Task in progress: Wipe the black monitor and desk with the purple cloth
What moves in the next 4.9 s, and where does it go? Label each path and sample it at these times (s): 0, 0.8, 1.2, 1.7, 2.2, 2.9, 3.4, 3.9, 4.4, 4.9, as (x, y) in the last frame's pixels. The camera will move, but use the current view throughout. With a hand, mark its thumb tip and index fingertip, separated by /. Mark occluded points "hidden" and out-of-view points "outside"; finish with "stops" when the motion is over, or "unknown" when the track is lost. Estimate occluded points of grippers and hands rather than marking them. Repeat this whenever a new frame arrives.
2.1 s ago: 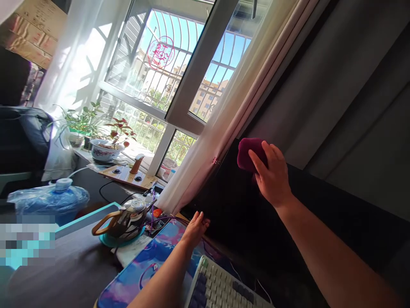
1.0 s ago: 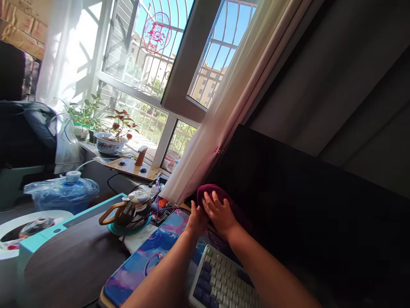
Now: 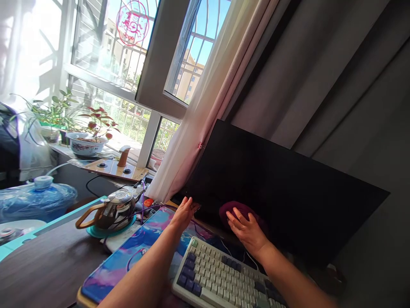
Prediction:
purple cloth: (234, 213) (209, 157) (253, 142) (273, 153) (228, 207) (253, 140) (206, 186) (192, 192) (224, 129) (227, 182)
left hand: (194, 196)/(193, 196) (196, 198)/(191, 198) (195, 198)/(189, 200) (196, 197)/(191, 198) (198, 199)/(191, 200) (198, 199)/(190, 202) (188, 194)/(194, 197) (188, 198)/(192, 198) (184, 194)/(191, 199) (187, 194)/(193, 200)
right hand: (238, 225)/(225, 222) (210, 168)/(201, 159) (258, 153)/(249, 137) (272, 166)/(266, 149) (229, 216)/(216, 216) (255, 149)/(249, 135) (206, 200)/(196, 193) (188, 205)/(182, 203) (228, 139)/(220, 127) (231, 193)/(218, 186)

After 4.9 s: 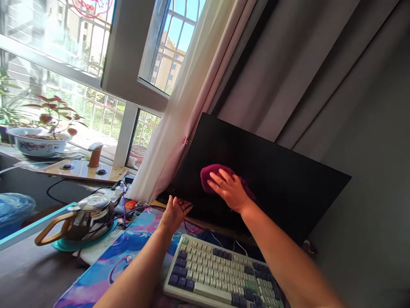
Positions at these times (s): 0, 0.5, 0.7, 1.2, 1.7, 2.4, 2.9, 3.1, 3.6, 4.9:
purple cloth: (216, 178) (215, 206) (229, 196) (292, 150) (253, 217) (293, 174) (295, 185) (275, 220) (288, 208) (275, 239)
left hand: (174, 193)/(180, 199) (186, 198)/(181, 200) (189, 199)/(182, 199) (189, 199)/(182, 200) (188, 199)/(181, 202) (191, 198)/(180, 204) stops
right hand: (220, 188)/(207, 183) (216, 217)/(205, 217) (236, 205)/(222, 204) (288, 162)/(290, 144) (256, 225)/(242, 222) (298, 184)/(288, 172) (298, 198)/(289, 183) (282, 232)/(267, 222) (295, 221)/(283, 208) (286, 254)/(271, 233)

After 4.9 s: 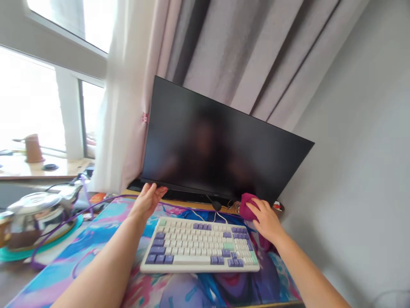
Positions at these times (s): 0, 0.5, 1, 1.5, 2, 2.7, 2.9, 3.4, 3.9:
purple cloth: (249, 206) (140, 189) (165, 193) (227, 207) (270, 215) (271, 255) (266, 263) (269, 265) (268, 265)
small round black microphone: (217, 205) (217, 205) (217, 205) (217, 205) (217, 205) (217, 205) (217, 205) (216, 202) (196, 201)
right hand: (257, 217)/(245, 202) (142, 196)/(129, 181) (168, 195)/(161, 189) (229, 204)/(221, 199) (273, 210)/(262, 202) (275, 251)/(269, 231) (272, 258)/(268, 240) (274, 260)/(271, 243) (274, 261)/(271, 243)

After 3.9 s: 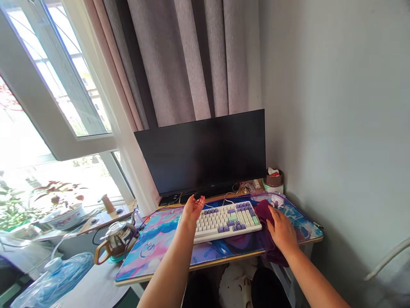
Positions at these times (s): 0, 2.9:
purple cloth: (268, 223) (269, 209)
left hand: (195, 195)/(195, 193) (175, 243)/(174, 238)
right hand: (270, 219)/(268, 206) (263, 209)/(258, 200)

